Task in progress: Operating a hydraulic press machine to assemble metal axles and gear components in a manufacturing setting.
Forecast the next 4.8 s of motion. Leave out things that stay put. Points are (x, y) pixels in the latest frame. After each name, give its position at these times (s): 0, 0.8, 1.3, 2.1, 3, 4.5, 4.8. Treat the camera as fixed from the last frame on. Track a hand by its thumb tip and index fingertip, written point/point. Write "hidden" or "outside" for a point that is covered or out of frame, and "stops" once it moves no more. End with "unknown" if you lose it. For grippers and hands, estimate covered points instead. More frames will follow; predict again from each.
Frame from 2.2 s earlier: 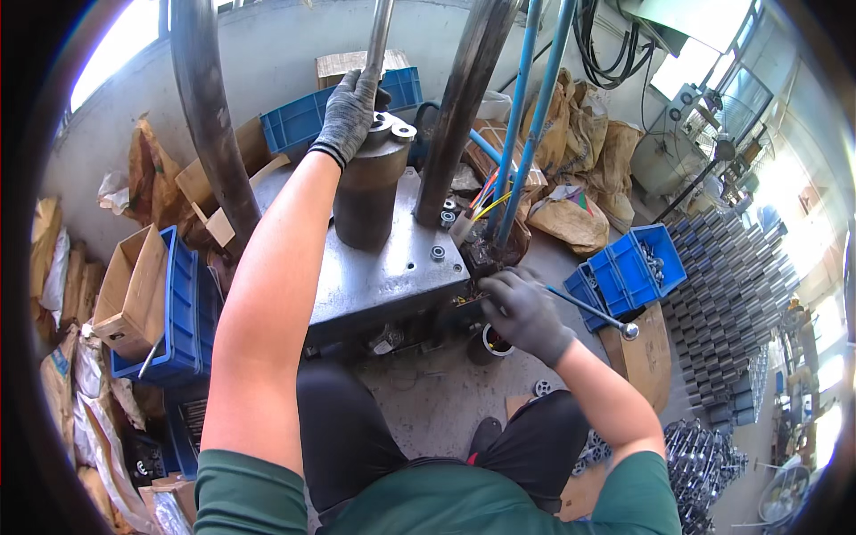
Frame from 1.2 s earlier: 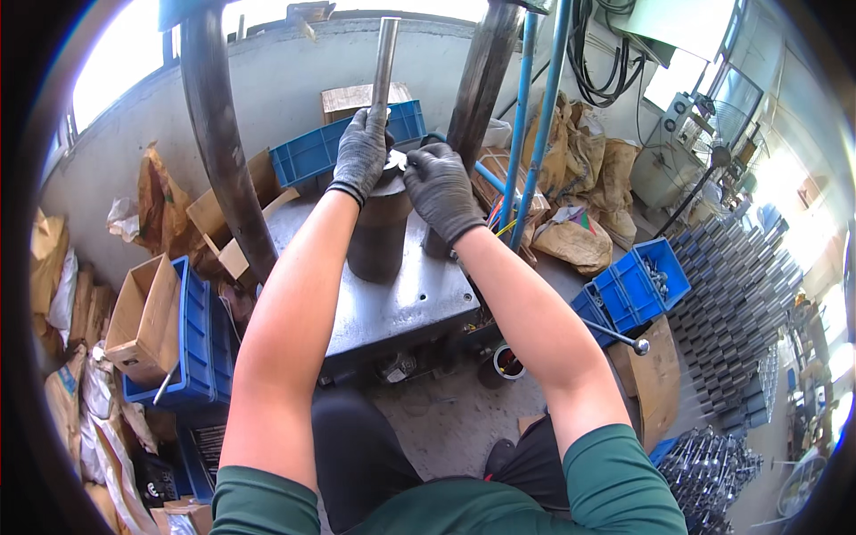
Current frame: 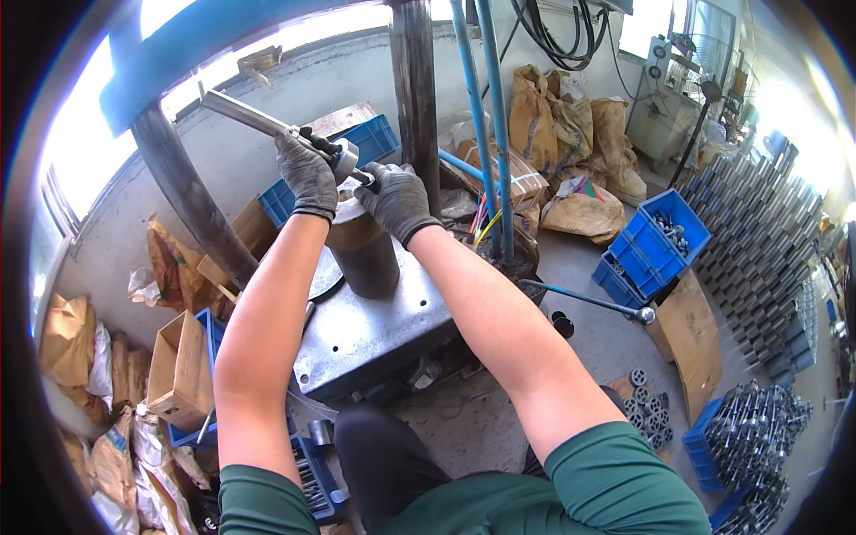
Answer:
blue press lever with chrome knob: (595, 301) (588, 297) (572, 240) (568, 256) (567, 298) (576, 317) (576, 317)
steel axle with gear wheel: (341, 159) (347, 153) (348, 154) (358, 148) stops
long steel pressing sleeve: (253, 118) (280, 87) (283, 82) (324, 54) (336, 56) (334, 65) (335, 67)
left hand: (275, 127)/(305, 134) (296, 104)/(323, 118) (299, 101)/(324, 116) (333, 79)/(348, 106) (339, 81)/(355, 106) stops
right hand: (360, 192)/(371, 169) (610, 310)/(616, 303) (570, 157)/(582, 151) (581, 187)/(588, 190) (605, 336)/(590, 323) (612, 367)/(609, 362) (613, 370)/(606, 365)

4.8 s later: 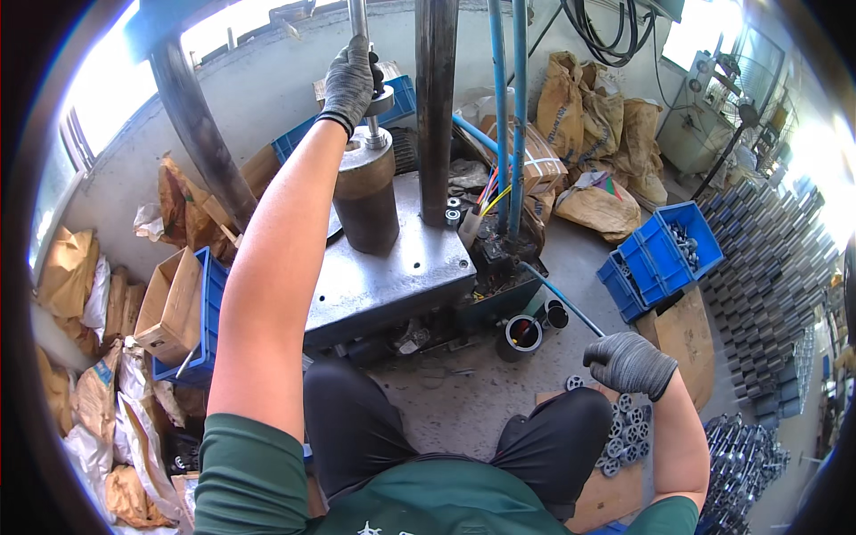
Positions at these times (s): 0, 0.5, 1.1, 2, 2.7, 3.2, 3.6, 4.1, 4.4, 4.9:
blue press lever with chrome knob: (568, 305) (578, 238) (565, 281) (568, 299) (562, 294) (564, 300) (564, 297) (560, 289) (578, 250) (581, 230)
long steel pressing sleeve: (358, 20) (360, 27) (360, 20) (366, 16) (364, 22) (365, 26) (364, 27) (363, 29) (361, 27) (323, 45)
small ball bearing: (376, 142) (376, 142) (376, 142) (376, 142) (376, 142) (376, 142) (376, 142) (376, 142) (376, 142) (426, 287)
left hand: (361, 35)/(375, 59) (362, 36)/(377, 59) (360, 36)/(376, 59) (365, 37)/(382, 60) (363, 36)/(378, 59) (365, 38)/(380, 59) (364, 37)/(380, 60) (363, 37)/(379, 61) (362, 39)/(378, 62) (356, 74)/(379, 89)
right hand: (597, 368)/(592, 361) (617, 164)/(619, 165) (604, 301)/(591, 286) (601, 366)/(595, 358) (598, 352)/(591, 344) (599, 365)/(590, 355) (603, 356)/(591, 348) (603, 336)/(592, 325) (615, 199)/(617, 200) (607, 163)/(611, 163)

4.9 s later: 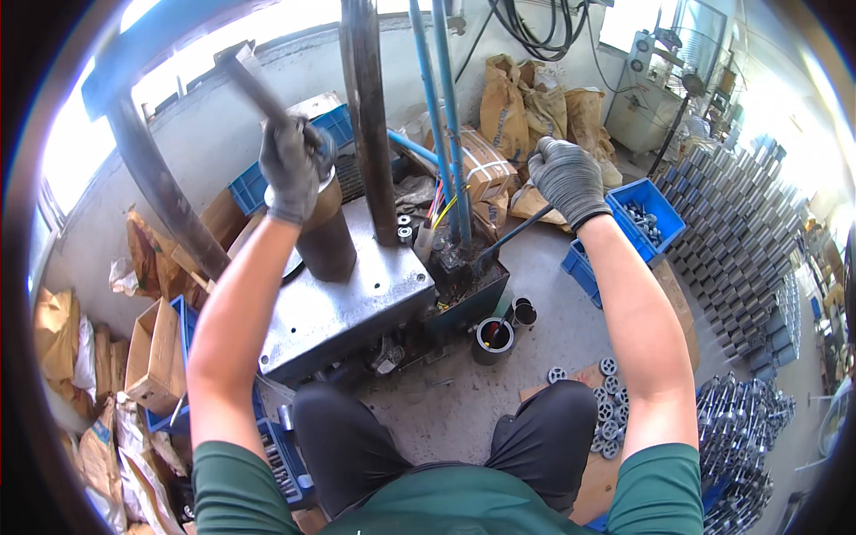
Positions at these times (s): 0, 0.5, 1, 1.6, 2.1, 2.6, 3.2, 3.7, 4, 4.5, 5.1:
blue press lever with chrome knob: (524, 225) (529, 265) (534, 273) stops
steel axle with gear wheel: (316, 150) (417, 361) (421, 357) (440, 391) (552, 351) (668, 518) outside outside outside outside outside
long steel pressing sleeve: (257, 90) (377, 294) (375, 280) stops
small ball bearing: (386, 303) (444, 396) (445, 392) hidden hidden hidden hidden hidden hidden hidden hidden
left hand: (288, 115)/(311, 124) (387, 311)/(399, 322) (392, 307)/(407, 321) (420, 360)/(438, 357) (443, 353)/(449, 345) (449, 345)/(459, 345) (440, 357)/(454, 349) (446, 373)/(458, 366) (444, 377)/(455, 369) (444, 375)/(454, 367) (446, 383)/(457, 376)
right hand: (540, 156)/(545, 155) (571, 236)/(570, 230) (495, 360)/(494, 356) (458, 383)/(442, 394) (568, 381)/(579, 361) (666, 522)/(678, 520) outside outside outside outside outside

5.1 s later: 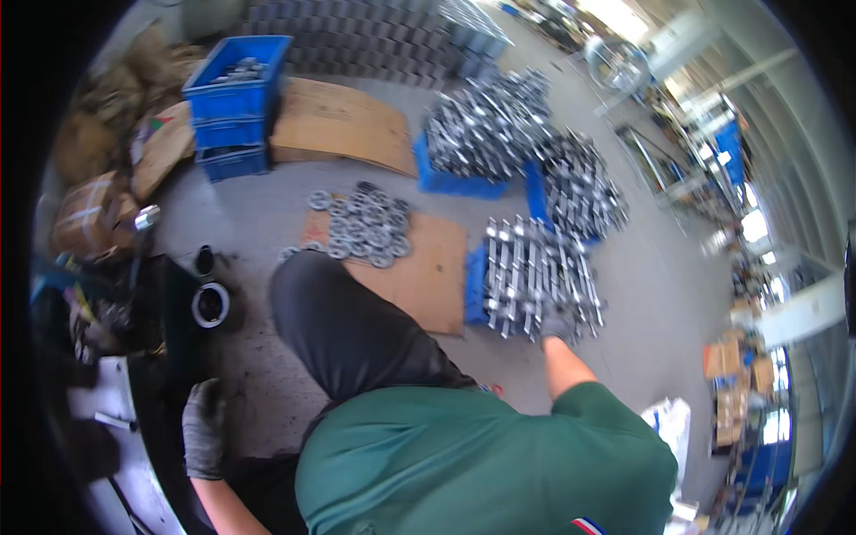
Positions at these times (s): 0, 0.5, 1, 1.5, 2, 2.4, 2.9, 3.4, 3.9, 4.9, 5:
left hand: (220, 401)/(217, 386) (225, 407)/(218, 392) (167, 521)/(155, 515) outside outside outside outside outside outside (122, 425)/(139, 421) (117, 436)/(132, 430)
right hand: (548, 298)/(568, 297) (425, 198)/(414, 193) (224, 305)/(222, 314) (230, 296)/(227, 301) (222, 273)/(221, 273) (216, 304)/(214, 306) (213, 311)/(211, 313) (207, 310)/(207, 312) (201, 336)/(194, 339) (169, 449)/(172, 449) (144, 440)/(155, 443)

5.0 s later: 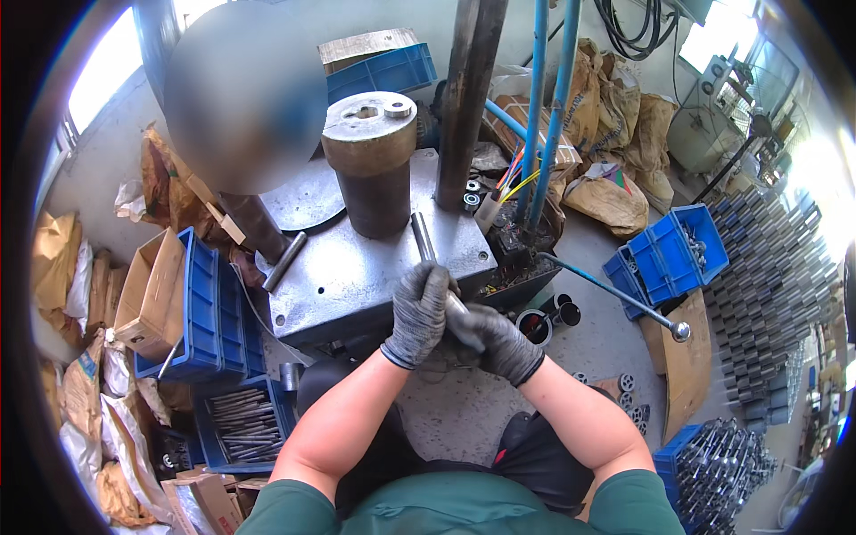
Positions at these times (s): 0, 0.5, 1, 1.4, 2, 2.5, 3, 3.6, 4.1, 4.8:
stacked roll of bearings: (455, 306) (476, 238) (464, 216) (462, 223) stops
translucent plastic bearing wrapper: (447, 297) (421, 271) (430, 272) (482, 256) (490, 298) (479, 313) hidden hidden hidden hidden
left hand: (443, 267)/(449, 285) (405, 247)/(421, 253) (408, 248)/(429, 253) (421, 251)/(439, 249) (479, 282)/(471, 279) (474, 319)/(474, 296) (135, 433)/(125, 428) (133, 432)/(125, 433) (248, 420)/(246, 420) (267, 428)/(263, 434)
right hand: (459, 315)/(444, 317) (494, 221)/(492, 215) (471, 205)/(474, 172) (502, 254)/(512, 224) (502, 302)/(503, 291) (493, 303)/(485, 297) (535, 331)/(528, 319) (551, 332)/(545, 331) (562, 329)/(556, 327) (558, 342)/(558, 336)

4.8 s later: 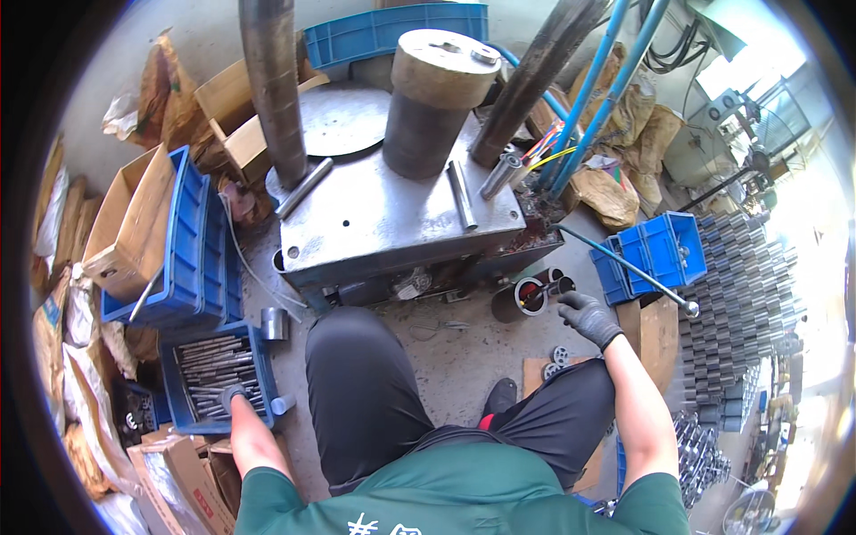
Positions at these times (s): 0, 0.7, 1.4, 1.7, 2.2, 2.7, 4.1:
bare steel shaft: hidden hidden (201, 273) (524, 254) (519, 272) (527, 266) (571, 395)
small ball bearing: hidden (513, 150) (566, 253) (577, 240) (562, 241) (567, 244) (588, 412)
left hand: (235, 383)/(230, 390) (221, 377)/(230, 386) (231, 321)/(238, 297) (500, 287)/(489, 290) (499, 298)/(488, 300) (494, 294)/(480, 291) (466, 340)/(465, 333)
right hand: (559, 308)/(558, 303) (505, 181)/(506, 158) (567, 247)/(566, 237) (580, 242)/(581, 225) (563, 242)/(562, 228) (569, 239)/(558, 234) (587, 395)/(578, 395)

